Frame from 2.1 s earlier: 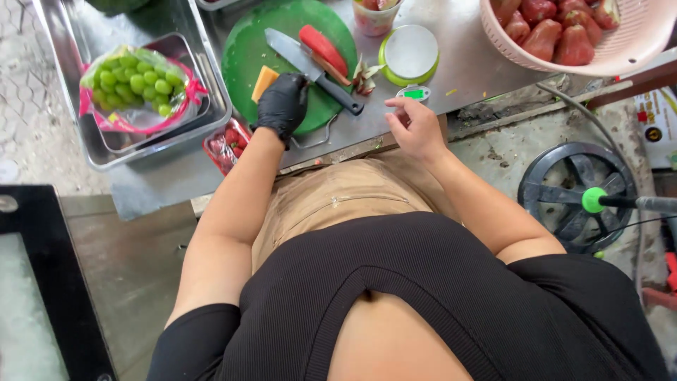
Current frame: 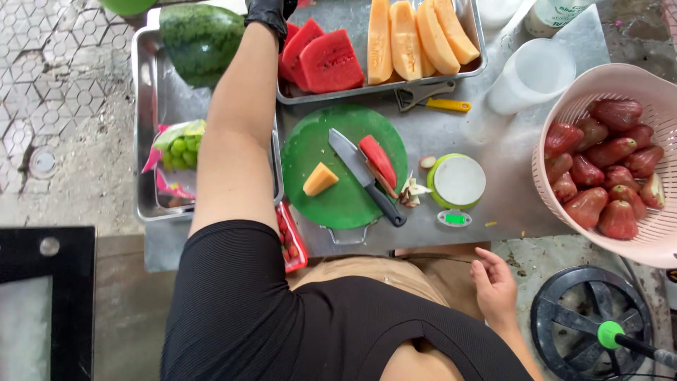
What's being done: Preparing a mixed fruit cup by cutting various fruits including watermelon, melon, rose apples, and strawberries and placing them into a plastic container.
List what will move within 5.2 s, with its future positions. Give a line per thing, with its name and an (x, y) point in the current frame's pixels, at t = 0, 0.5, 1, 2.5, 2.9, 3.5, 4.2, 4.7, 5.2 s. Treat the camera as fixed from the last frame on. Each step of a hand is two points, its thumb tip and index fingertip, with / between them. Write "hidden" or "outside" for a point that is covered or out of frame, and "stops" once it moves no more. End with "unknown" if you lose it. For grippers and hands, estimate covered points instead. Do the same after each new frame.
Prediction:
right hand: (474, 265)/(477, 250) (467, 257)/(471, 241) (447, 277)/(451, 258) (358, 375)/(347, 358) outside/(312, 368) (368, 355)/(356, 335) (394, 319)/(386, 297) (387, 334)/(376, 312) (353, 330)/(343, 306)

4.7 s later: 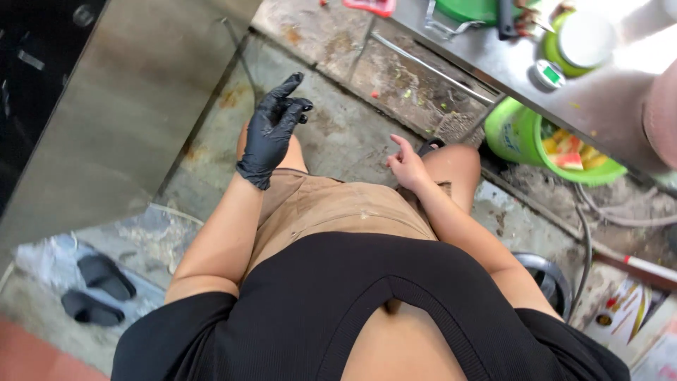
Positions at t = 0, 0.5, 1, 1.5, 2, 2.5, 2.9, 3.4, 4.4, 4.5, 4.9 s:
red strawberry: (323, 3) (323, 3) (323, 3) (323, 3) (323, 3) (323, 3) (323, 3) (320, 38) (360, 94) (364, 87) (323, 114)
left hand: (301, 107)/(298, 79) (209, 194)/(201, 184) (213, 124)/(211, 115) (248, 141)/(249, 141) (291, 112)/(290, 116) (290, 83)/(282, 74) (289, 83)/(274, 71) (289, 82)/(276, 71) unknown
right hand: (391, 158)/(394, 136) (367, 132)/(369, 110) (338, 109)/(335, 91) (340, 103)/(336, 88) (339, 77)/(337, 66) (343, 66)/(342, 56) (342, 43)/(340, 30) (333, 36)/(334, 32) (374, 106)/(377, 102) (376, 98)/(381, 96) (329, 104)/(331, 107)

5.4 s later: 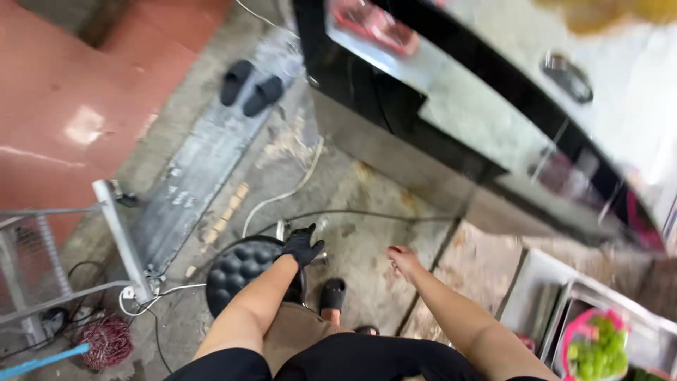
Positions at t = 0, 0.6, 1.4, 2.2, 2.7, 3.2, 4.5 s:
red strawberry: (394, 265) (281, 148) outside outside outside outside outside
black round swivel stool: (248, 275) (238, 280) hidden (270, 285) stops
left hand: (323, 244)/(314, 224) (173, 266)/(169, 269) outside outside outside outside outside
right hand: (386, 249)/(385, 250) (283, 136)/(281, 148) outside outside outside outside outside

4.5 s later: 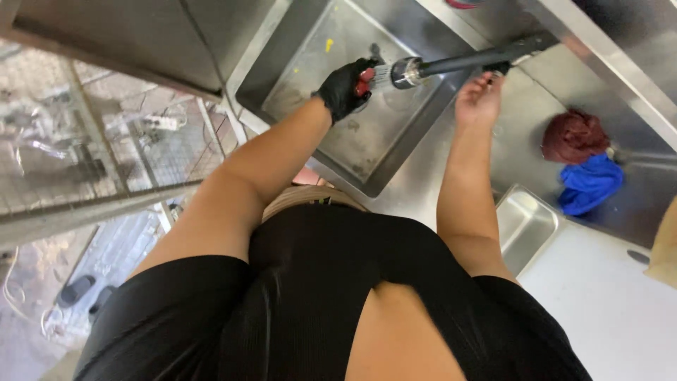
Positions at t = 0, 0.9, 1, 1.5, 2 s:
red strawberry: (362, 89) (237, 180) (221, 192) outside outside
small red and white fruit piece: (367, 75) (247, 170) (230, 183) outside outside
black sink faucet: (465, 61) (458, 42) (425, 46) hidden hidden
left hand: (363, 56)/(371, 62) (286, 143)/(297, 141) (227, 182)/(248, 180) outside outside
right hand: (504, 76)/(492, 73) (377, 63)/(410, 48) (335, 85)/(378, 63) (53, 333)/(45, 322) outside

